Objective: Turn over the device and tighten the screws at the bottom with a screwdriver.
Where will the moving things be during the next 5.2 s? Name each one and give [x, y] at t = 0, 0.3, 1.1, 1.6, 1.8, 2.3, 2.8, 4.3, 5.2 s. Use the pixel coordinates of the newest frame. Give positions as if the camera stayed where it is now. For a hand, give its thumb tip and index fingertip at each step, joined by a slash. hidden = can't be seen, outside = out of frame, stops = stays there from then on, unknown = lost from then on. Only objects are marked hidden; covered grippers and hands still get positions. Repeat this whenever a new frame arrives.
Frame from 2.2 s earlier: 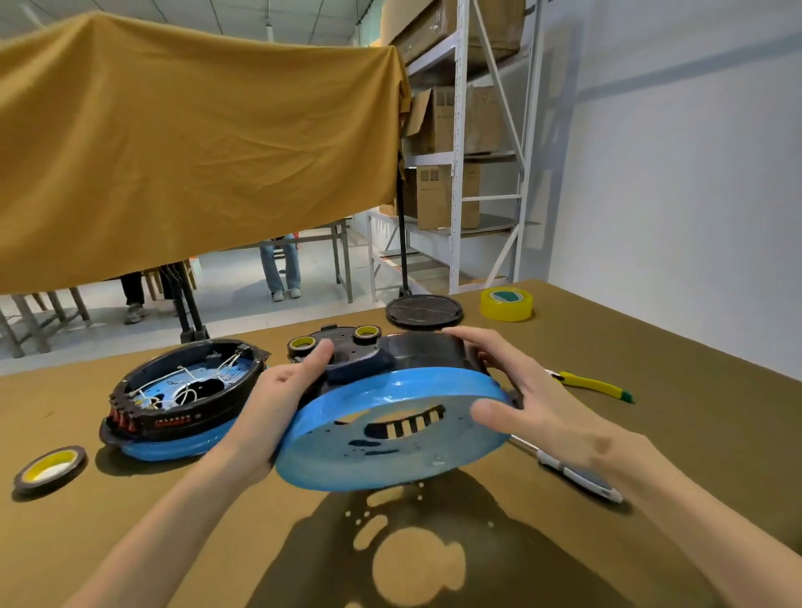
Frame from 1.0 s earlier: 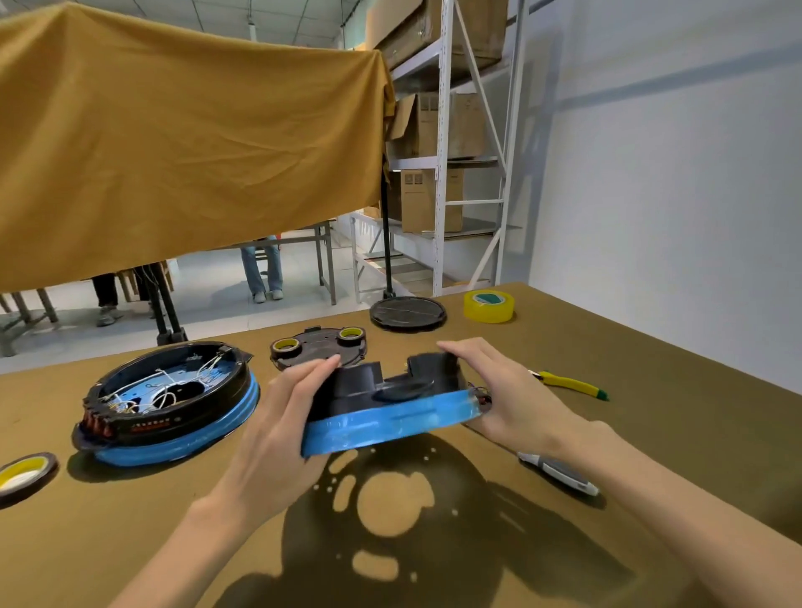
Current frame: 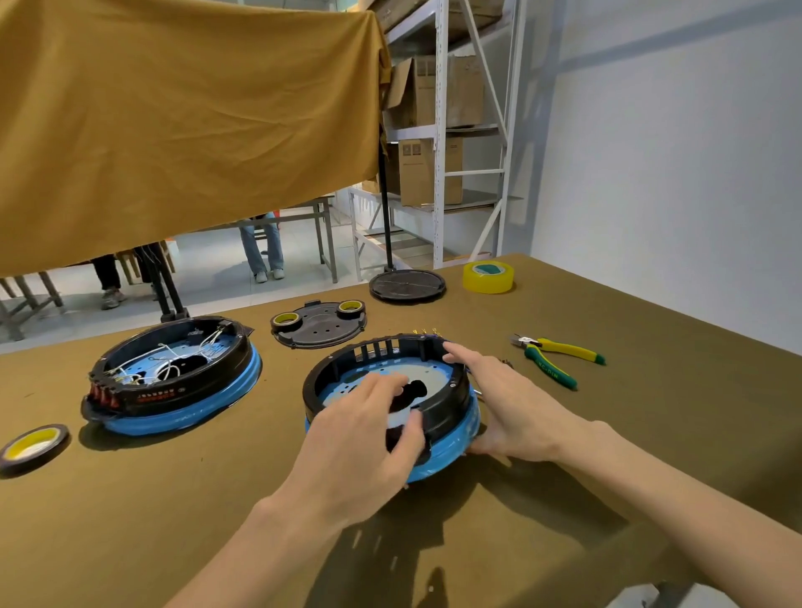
round blue device base with black rim: [391, 404] [375, 397] [405, 377] [410, 414] [407, 414] [406, 415] [411, 423] [421, 435] [425, 422]
gray and white screwdriver: [544, 425] [544, 425] [544, 425] [544, 425] [538, 404] [521, 350] [398, 335] [328, 342] [318, 339]
left hand: [424, 415]/[416, 373] [441, 442]/[425, 363] [328, 328]/[336, 348] [325, 384]/[334, 422] [322, 382]/[334, 417] [318, 373]/[335, 416] [331, 390]/[338, 447] [334, 401]/[338, 452] [335, 400]/[341, 452]
right hand: [453, 449]/[443, 343] [426, 445]/[432, 327] [454, 336]/[461, 322] [514, 359]/[513, 380] [515, 404]/[532, 412] [524, 346]/[518, 360] [403, 301]/[408, 299] [320, 255]/[313, 289] [298, 302]/[308, 298]

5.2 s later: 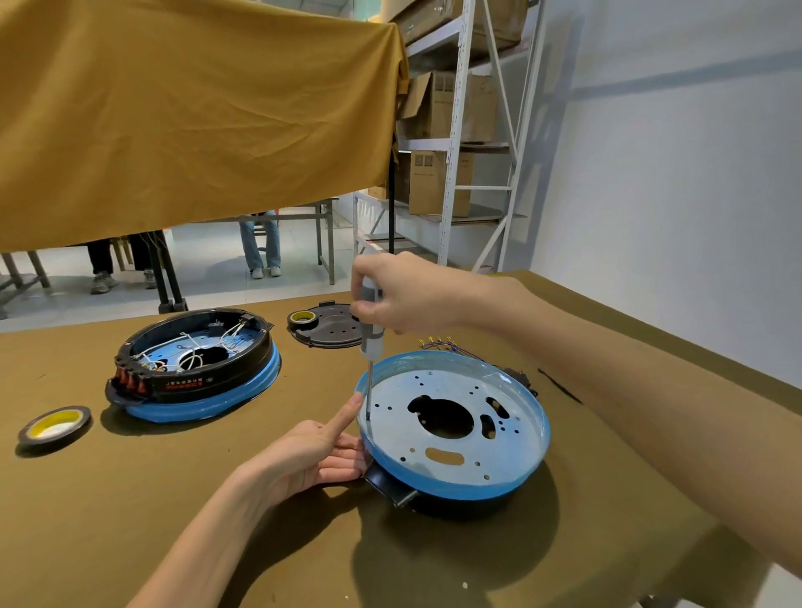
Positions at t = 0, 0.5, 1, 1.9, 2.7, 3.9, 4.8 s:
right hand: [351, 302]/[358, 299] [353, 298]/[364, 277] [364, 309]/[367, 283] [354, 306]/[358, 284] [347, 308]/[361, 286] [335, 310]/[379, 297] [332, 311]/[370, 293]

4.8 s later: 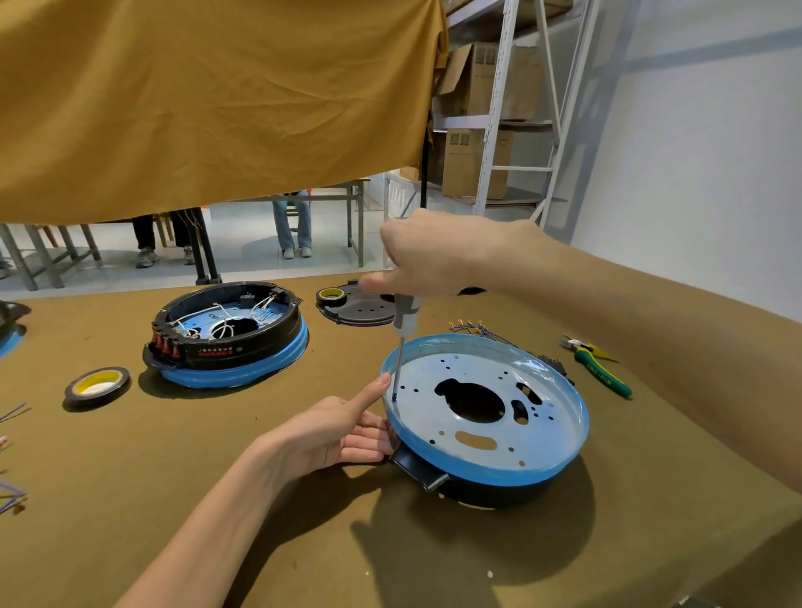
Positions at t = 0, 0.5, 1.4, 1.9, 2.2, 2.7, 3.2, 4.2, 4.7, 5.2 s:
right hand: [362, 282]/[402, 266] [360, 285]/[402, 269] [385, 279]/[419, 262] [378, 297]/[384, 269] [364, 281]/[402, 261] [378, 300]/[379, 261] [388, 313]/[365, 270] [362, 296]/[393, 267] [370, 281]/[399, 267] [385, 306]/[376, 276]

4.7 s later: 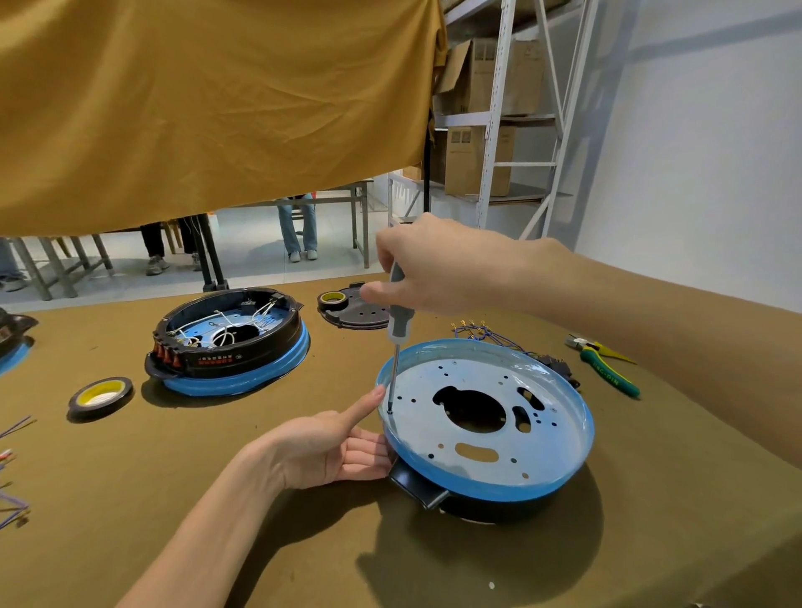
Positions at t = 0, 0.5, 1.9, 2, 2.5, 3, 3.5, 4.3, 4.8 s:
round blue device base with black rim: [484, 420] [483, 421] [483, 416] [481, 416] [478, 411] [477, 411] [471, 409] [425, 381] [446, 387]
gray and white screwdriver: [399, 325] [389, 324] [404, 323] [398, 320] [396, 309] [402, 311] [472, 307] [555, 400] [561, 405]
left hand: [389, 394]/[392, 450] [398, 395]/[395, 447] [391, 381]/[393, 439] [390, 378]/[393, 436] [389, 373]/[391, 427] [388, 371]/[392, 429] [384, 368]/[389, 423] [349, 359]/[347, 399] [375, 380]/[370, 420]
right hand: [362, 287]/[393, 271] [379, 312]/[369, 282] [371, 286]/[400, 265] [388, 306]/[381, 269] [384, 300]/[376, 259] [374, 285]/[399, 261] [467, 304]/[493, 304] [544, 408]/[558, 397] [512, 360]/[517, 359]

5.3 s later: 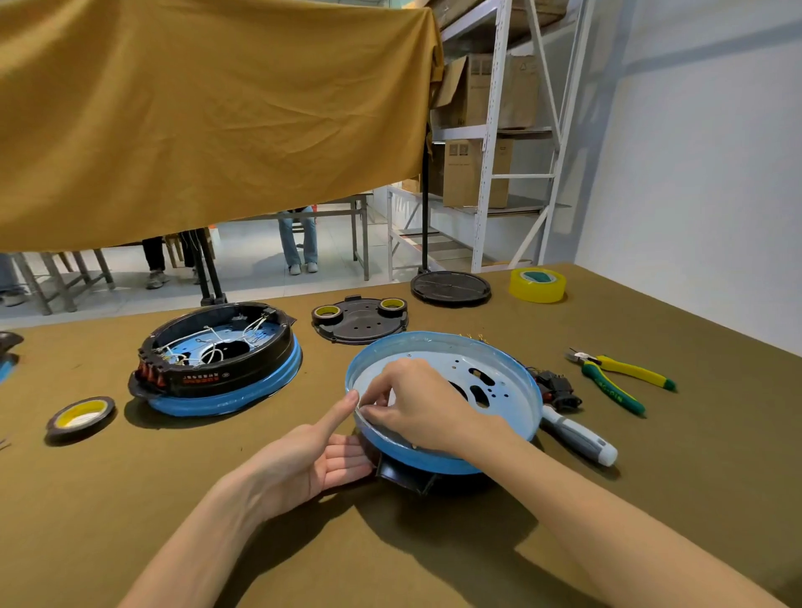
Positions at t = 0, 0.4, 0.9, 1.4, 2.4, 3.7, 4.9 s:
round blue device base with black rim: [445, 404] [445, 403] [426, 398] [394, 377] [406, 379] [433, 379] [439, 373]
gray and white screwdriver: [566, 431] [566, 431] hidden hidden [617, 419] [628, 438] [628, 438]
long metal screw: hidden [365, 403] hidden hidden [569, 440] stops
left hand: [364, 399]/[366, 443] [366, 400]/[367, 442] [354, 392]/[350, 431] [343, 386]/[332, 419] [358, 397]/[350, 428] [395, 415]/[388, 440] [398, 451]/[403, 423]
right hand: [360, 399]/[355, 403] [369, 379]/[369, 383] [470, 323]/[465, 328] [506, 405]/[504, 403] [612, 415]/[620, 409] [403, 434]/[406, 399] [428, 404]/[433, 393]

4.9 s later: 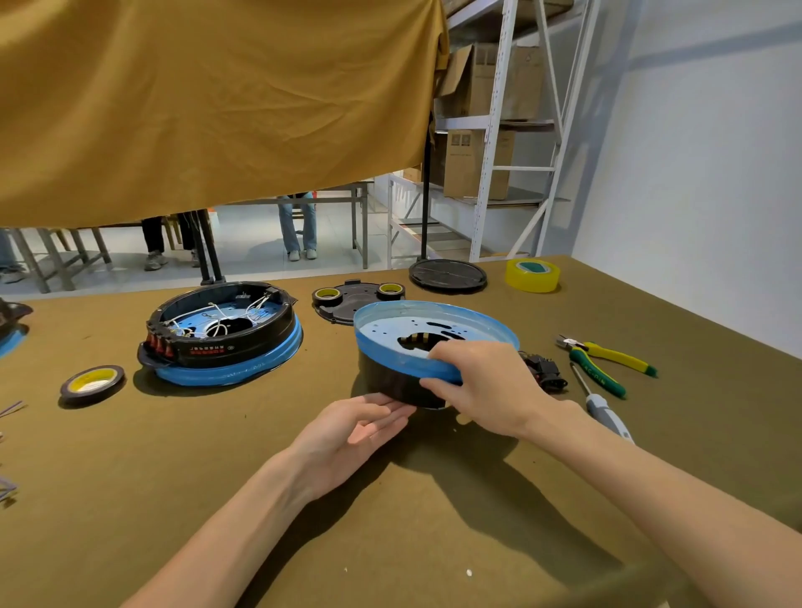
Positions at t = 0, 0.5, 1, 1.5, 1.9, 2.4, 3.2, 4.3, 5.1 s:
round blue device base with black rim: [434, 349] [434, 359] [438, 355] [442, 357] [442, 357] [440, 357] [437, 367] [434, 365] [442, 368]
small metal nut: hidden [400, 429] [404, 430] [430, 407] [452, 428] hidden hidden hidden hidden
left hand: [393, 419]/[398, 395] [349, 401]/[352, 378] [404, 429]/[410, 419] [422, 418]/[425, 400] [446, 436]/[453, 421] [433, 422]/[442, 385] [436, 425]/[407, 410] [376, 365]/[347, 318] [356, 377]/[370, 377]
right hand: [422, 377]/[427, 367] [432, 401]/[439, 393] [436, 395]/[439, 379] [435, 407]/[431, 402] [451, 429]/[447, 421] [545, 396]/[551, 395] [499, 380]/[490, 389] [510, 388]/[526, 354] [512, 361]/[531, 340]

